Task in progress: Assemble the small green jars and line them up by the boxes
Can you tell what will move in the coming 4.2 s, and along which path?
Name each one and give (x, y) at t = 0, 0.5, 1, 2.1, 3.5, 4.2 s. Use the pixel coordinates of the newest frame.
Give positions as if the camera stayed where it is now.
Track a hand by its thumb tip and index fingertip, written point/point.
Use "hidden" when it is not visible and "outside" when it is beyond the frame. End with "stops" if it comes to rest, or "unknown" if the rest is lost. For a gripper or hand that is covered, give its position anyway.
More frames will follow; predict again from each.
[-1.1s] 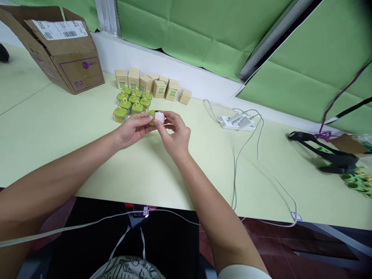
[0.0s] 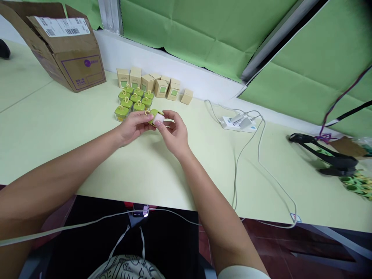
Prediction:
green jar lid with yellow loop: (153, 115) (150, 114) (154, 116) (153, 115) (152, 116) (156, 124)
left hand: (155, 115)/(154, 119) (154, 113)/(154, 115) (157, 118)/(158, 119) (157, 117)/(157, 119) (153, 112)/(156, 117) (161, 131)/(162, 124)
right hand: (156, 122)/(161, 114) (161, 119)/(166, 116) (155, 122)/(160, 120) (158, 122)/(158, 118) (159, 121)/(160, 120) (158, 122)/(158, 123)

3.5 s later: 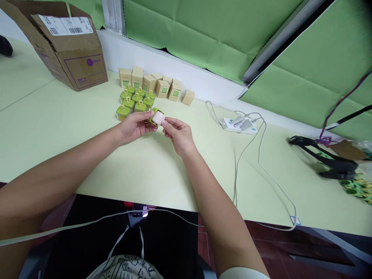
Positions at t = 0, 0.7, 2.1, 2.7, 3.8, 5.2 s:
green jar lid with yellow loop: (153, 115) (158, 124) (178, 118) (164, 121) (160, 126) (172, 124)
white jar insert: (159, 118) hidden (172, 119) hidden hidden hidden
clear jar body: hidden hidden (157, 123) (158, 127) (157, 131) (170, 129)
left hand: (155, 112)/(158, 117) (163, 131)/(164, 124) (162, 117)/(160, 113) (163, 134)/(162, 122) (162, 134)/(160, 129) (155, 139)/(160, 138)
right hand: (161, 121)/(162, 120) (160, 122)/(160, 123) (182, 111)/(180, 118) (171, 115)/(170, 120) (164, 122)/(164, 126) (177, 120)/(175, 122)

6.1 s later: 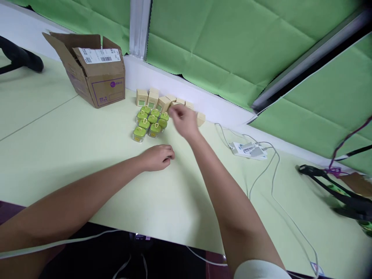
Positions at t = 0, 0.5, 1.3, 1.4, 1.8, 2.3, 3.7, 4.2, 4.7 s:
green jar lid: (139, 132) (154, 128) (188, 146) (188, 147) (191, 149) (188, 153) (185, 159) (189, 157) (192, 156)
white jar insert: hidden hidden (183, 145) (182, 146) (185, 149) (181, 151) (176, 160) (180, 157) (173, 161)
clear jar body: (138, 138) (148, 134) (181, 174) (182, 180) (173, 149) hidden hidden hidden hidden
left hand: (168, 159)/(171, 161) (167, 158)/(170, 156) (186, 177)/(190, 165) (187, 184)/(192, 176) (167, 155)/(175, 154) (184, 158)/(179, 150) (180, 164)/(180, 162) (185, 164)/(184, 158) (175, 163)/(176, 161)
right hand: (169, 111)/(168, 114) (158, 122)/(156, 127) (193, 143)/(190, 146) (194, 143)/(191, 147) (195, 144)/(192, 148) (190, 149)/(189, 149) (178, 160)/(176, 153) (183, 157)/(182, 150) (194, 149)/(191, 145)

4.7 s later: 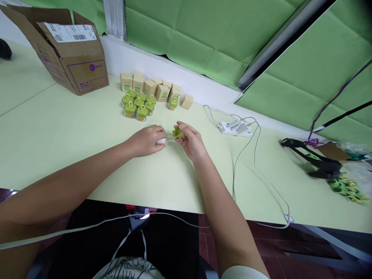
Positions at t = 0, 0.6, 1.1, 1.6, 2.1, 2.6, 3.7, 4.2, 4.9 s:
green jar lid: (178, 133) (175, 133) (169, 135) (170, 127) (171, 127) (169, 127) (183, 133) (175, 140) (176, 141)
left hand: (163, 142)/(164, 141) (162, 134)/(161, 133) (170, 142)/(172, 133) (168, 135)/(169, 135) (172, 135)/(173, 136) (170, 135)/(170, 133) (156, 125)/(158, 123) (165, 141)/(166, 142) (160, 125)/(155, 129)
right hand: (179, 125)/(177, 123) (176, 126)/(175, 125) (173, 128)/(167, 129) (173, 129)/(172, 130) (174, 130)/(174, 130) (175, 126)/(173, 128) (178, 129)/(179, 126) (178, 131)/(174, 131) (181, 127)/(185, 133)

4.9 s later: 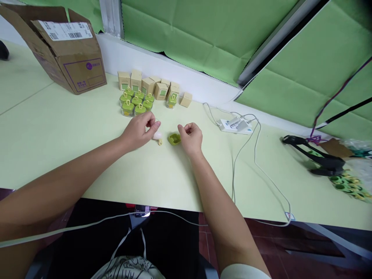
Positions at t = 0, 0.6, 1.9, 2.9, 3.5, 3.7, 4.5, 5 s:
green jar lid: (174, 139) (174, 139) (174, 138) (164, 134) (166, 132) (163, 135) (163, 132) (163, 131)
left hand: (158, 123)/(152, 127) (159, 126)/(141, 133) (154, 120)/(155, 113) (168, 143)/(169, 126) (166, 140)/(153, 138) (167, 142)/(168, 129) (167, 139)/(171, 126) (167, 141)/(170, 126)
right hand: (179, 125)/(184, 131) (180, 126)/(186, 132) (169, 131)/(171, 135) (169, 131)/(167, 133) (169, 130)/(168, 131) (168, 131)/(166, 133) (168, 132)/(168, 135) (167, 134)/(163, 135)

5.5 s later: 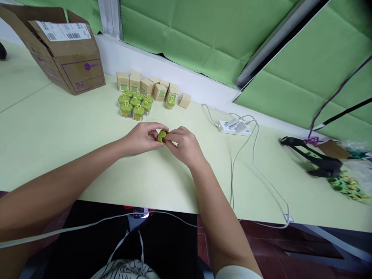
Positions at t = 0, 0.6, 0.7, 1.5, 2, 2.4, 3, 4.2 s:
green jar lid: (162, 136) (162, 136) (162, 137) (164, 135) (166, 137) (168, 135) (170, 135) (153, 119)
left hand: (164, 144)/(168, 132) (164, 144)/(168, 132) (163, 144)/(167, 132) (164, 143)/(169, 130) (168, 145)/(171, 131) (162, 137)/(165, 136) (161, 137)/(164, 135) (158, 130)/(153, 115)
right hand: (166, 138)/(163, 144) (166, 138)/(160, 141) (165, 139)/(159, 142) (165, 136)/(168, 132) (163, 136)/(165, 134) (166, 134)/(168, 132) (166, 135)/(169, 133) (163, 130)/(165, 125)

